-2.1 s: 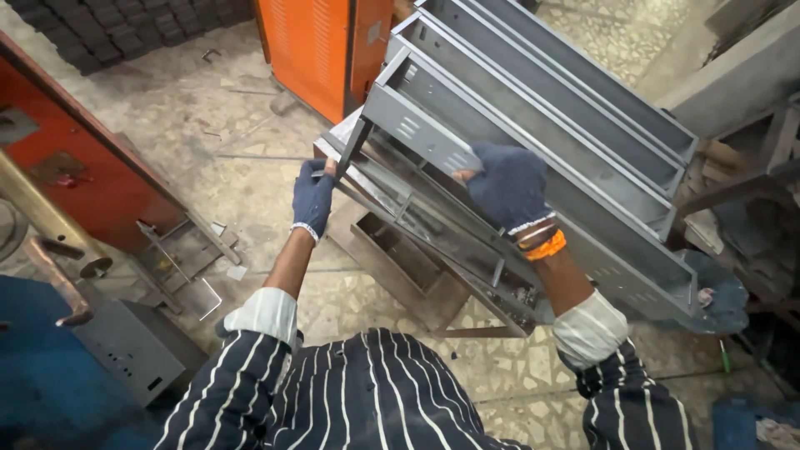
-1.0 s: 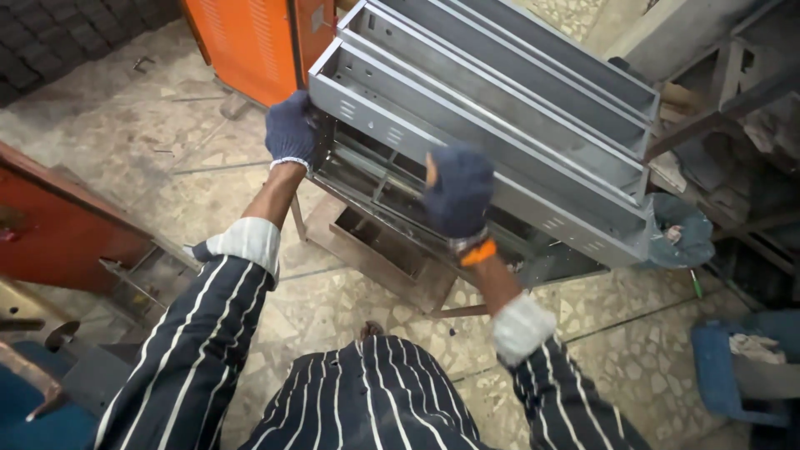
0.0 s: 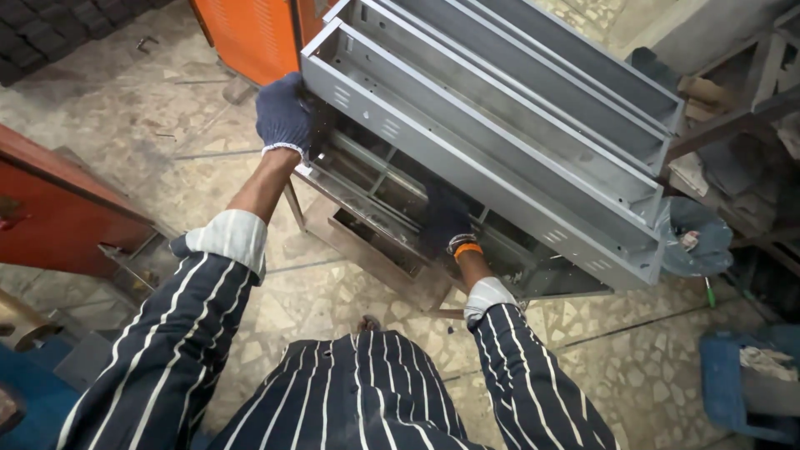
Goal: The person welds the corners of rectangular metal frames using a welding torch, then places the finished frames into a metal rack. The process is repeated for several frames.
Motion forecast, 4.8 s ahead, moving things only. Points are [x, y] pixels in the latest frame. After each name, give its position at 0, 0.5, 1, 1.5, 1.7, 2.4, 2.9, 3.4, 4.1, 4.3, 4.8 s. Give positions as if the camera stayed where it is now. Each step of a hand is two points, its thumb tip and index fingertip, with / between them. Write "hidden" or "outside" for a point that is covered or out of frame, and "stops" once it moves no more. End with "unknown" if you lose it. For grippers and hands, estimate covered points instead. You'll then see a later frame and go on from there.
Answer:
grey vented rectangular metal frame: [472, 172] [473, 174] [474, 171] [474, 168] [470, 169] [473, 167] [473, 167] [473, 165] [462, 166] [459, 164] [448, 165]
long flat metal file: hidden hidden hidden [343, 209] [343, 209] [343, 209] [343, 209] [343, 209] [343, 209] [343, 209] [308, 195]
left hand: [307, 92]/[308, 83] [310, 83]/[308, 82] [308, 84]/[306, 80] [308, 83]/[306, 81] [305, 82]/[306, 77] [305, 81]/[305, 71] [304, 78]/[303, 70] [307, 74]/[308, 66] [315, 132]/[302, 126] [320, 160]/[305, 153] [266, 258]/[265, 256]
right hand: [424, 233]/[429, 182] [421, 234]/[429, 181] [423, 230]/[429, 180] [425, 229]/[432, 179] [423, 226]/[429, 176] [423, 223]/[432, 172] [421, 221]/[429, 168] [421, 221]/[429, 171] [408, 225]/[429, 168] [396, 219]/[416, 168] [346, 215]/[354, 204]

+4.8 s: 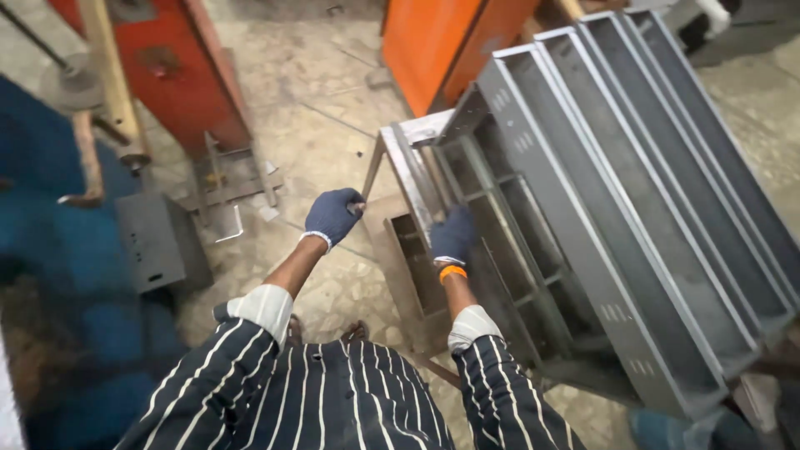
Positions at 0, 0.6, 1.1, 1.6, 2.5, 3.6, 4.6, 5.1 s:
long flat metal file: [419, 179] [340, 183] [9, 232] outside outside [372, 181] [369, 189] [369, 189]
small flat metal piece: [356, 206] [162, 232] outside hidden hidden [219, 246] hidden hidden
left hand: [362, 204]/[361, 202] [151, 235]/[155, 242] outside outside outside [246, 233]/[252, 235] outside outside
right hand: [434, 213]/[445, 209] [360, 243]/[374, 235] [138, 248]/[121, 222] [28, 287]/[14, 264] [94, 283]/[88, 255] [385, 229]/[395, 231] [207, 291]/[206, 279] [196, 300]/[198, 288]

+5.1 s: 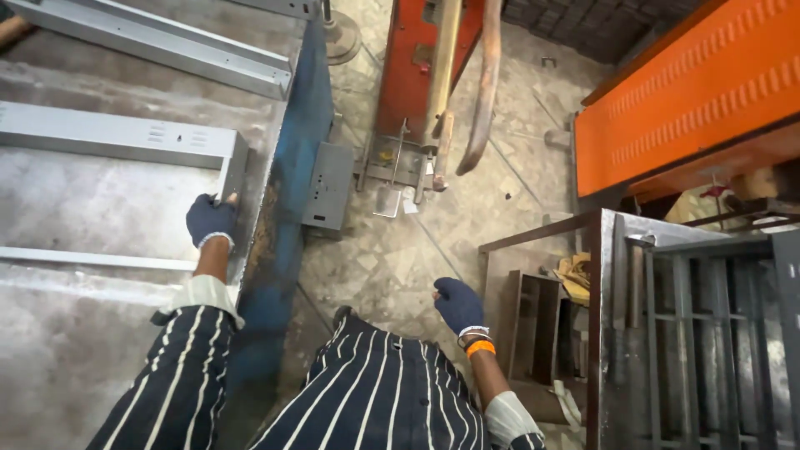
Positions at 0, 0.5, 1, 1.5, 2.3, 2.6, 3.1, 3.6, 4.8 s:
grey vented rectangular metal frame: [112, 188] [148, 196] [395, 299] [662, 419] [546, 346] [492, 306] [466, 285] [471, 278] [463, 279]
small flat metal piece: hidden hidden hidden [505, 337] [450, 298] [450, 294] [423, 240] [395, 184] hidden
left hand: [235, 198]/[216, 200] [277, 215]/[271, 211] [515, 294]/[503, 290] [533, 336]/[526, 325] [476, 302]/[471, 290] [469, 307]/[470, 293] [382, 207]/[388, 151] [414, 184]/[427, 163] [433, 193]/[438, 164]
right hand: [435, 295]/[438, 285] [432, 294]/[433, 283] [509, 256]/[481, 247] [557, 298]/[531, 267] [490, 223]/[466, 217] [441, 266]/[479, 188] [449, 278]/[489, 200] [446, 281]/[486, 201] [431, 273]/[477, 199]

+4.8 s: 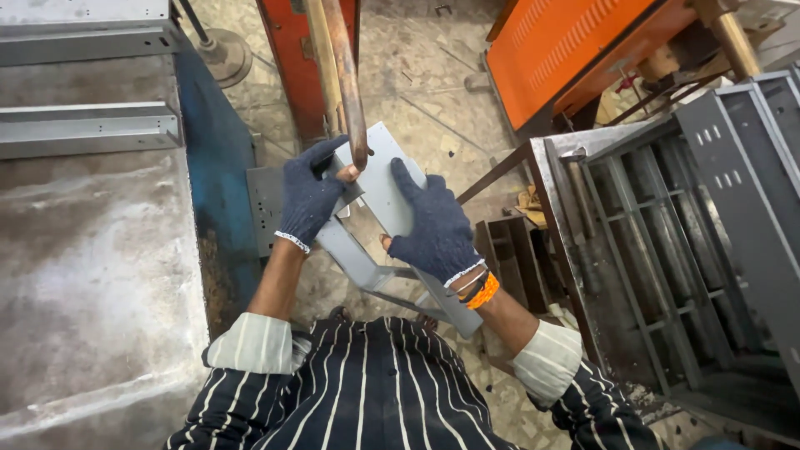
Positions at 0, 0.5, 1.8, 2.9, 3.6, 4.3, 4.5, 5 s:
left hand: [357, 170]/[351, 141] [356, 162]/[348, 137] [361, 169]/[353, 138] [362, 174]/[349, 139] [364, 168]/[351, 140] [359, 170]/[353, 139] [354, 163]/[354, 143] [344, 159]/[351, 137]
right hand: [386, 246]/[398, 159] [382, 243]/[398, 157] [374, 234]/[400, 162] [373, 231]/[400, 162] [375, 229]/[404, 163] [379, 232]/[405, 162] stops

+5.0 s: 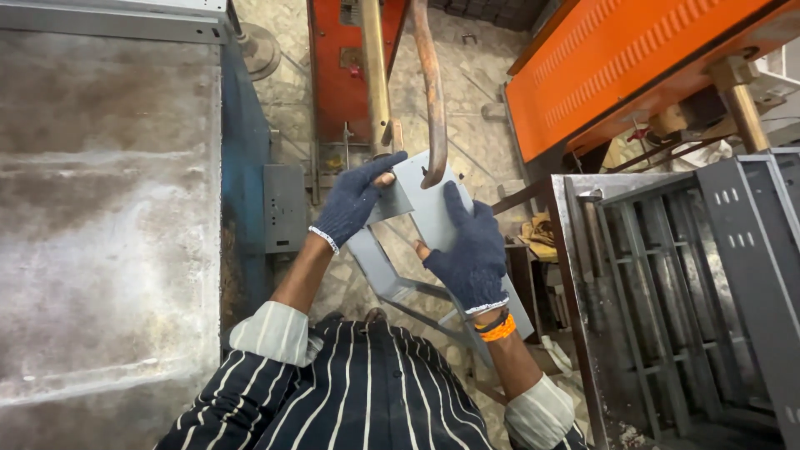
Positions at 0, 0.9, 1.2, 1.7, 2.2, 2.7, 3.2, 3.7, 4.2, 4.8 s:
small flat metal piece: [380, 175] [382, 174] [382, 174] [381, 172] [373, 179] [365, 187] [367, 185] [365, 180] [364, 185] [370, 189]
left hand: [392, 175]/[400, 155] [414, 189]/[400, 163] [412, 184]/[398, 158] [408, 180]/[398, 153] [398, 171]/[389, 162] [381, 185]/[382, 163] [385, 182]/[388, 160] [385, 175]/[390, 158] [386, 177]/[390, 166] [392, 181]/[396, 169]
right hand: [417, 247]/[452, 187] [415, 246]/[451, 185] [416, 245]/[452, 184] [417, 244]/[450, 183] [420, 249]/[447, 183] [424, 249]/[447, 186] [430, 257]/[451, 188] [426, 255]/[449, 188] [423, 259]/[446, 191] [423, 262]/[447, 196]

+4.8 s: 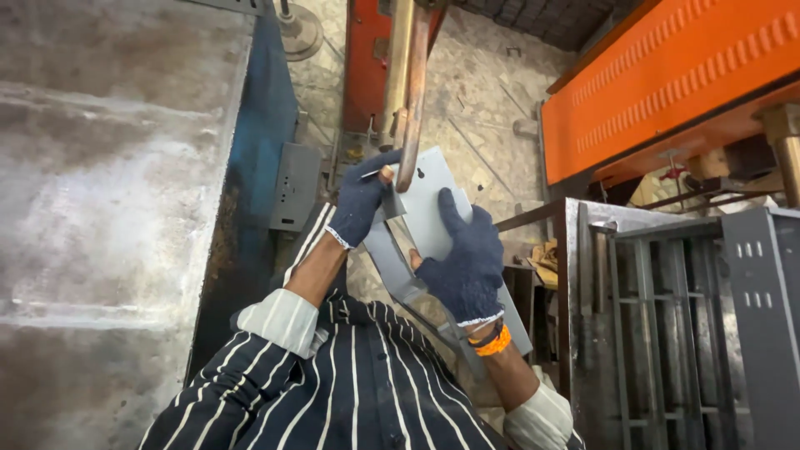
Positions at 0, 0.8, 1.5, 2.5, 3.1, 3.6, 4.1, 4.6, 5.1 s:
grey vented rectangular metal frame: [438, 256] [438, 258] [439, 240] [476, 229] [467, 234] [445, 260] [434, 263] [465, 310] [465, 332]
small flat metal piece: [371, 174] [369, 176] [366, 158] [386, 200] [385, 189] [388, 181] [403, 181] [377, 209] [358, 230]
left hand: [394, 168]/[402, 157] [393, 169]/[404, 159] [384, 151]/[401, 136] [399, 206]/[398, 166] [400, 199]/[391, 163] [396, 185]/[400, 166] [389, 192]/[412, 168] [386, 246]/[396, 226] [355, 244]/[360, 241]
right hand: [411, 255]/[446, 191] [412, 259]/[446, 195] [415, 246]/[446, 180] [454, 246]/[459, 174] [444, 251]/[457, 182] [426, 259]/[461, 192] [414, 243]/[489, 186] [423, 293]/[484, 230] [427, 319]/[488, 261]

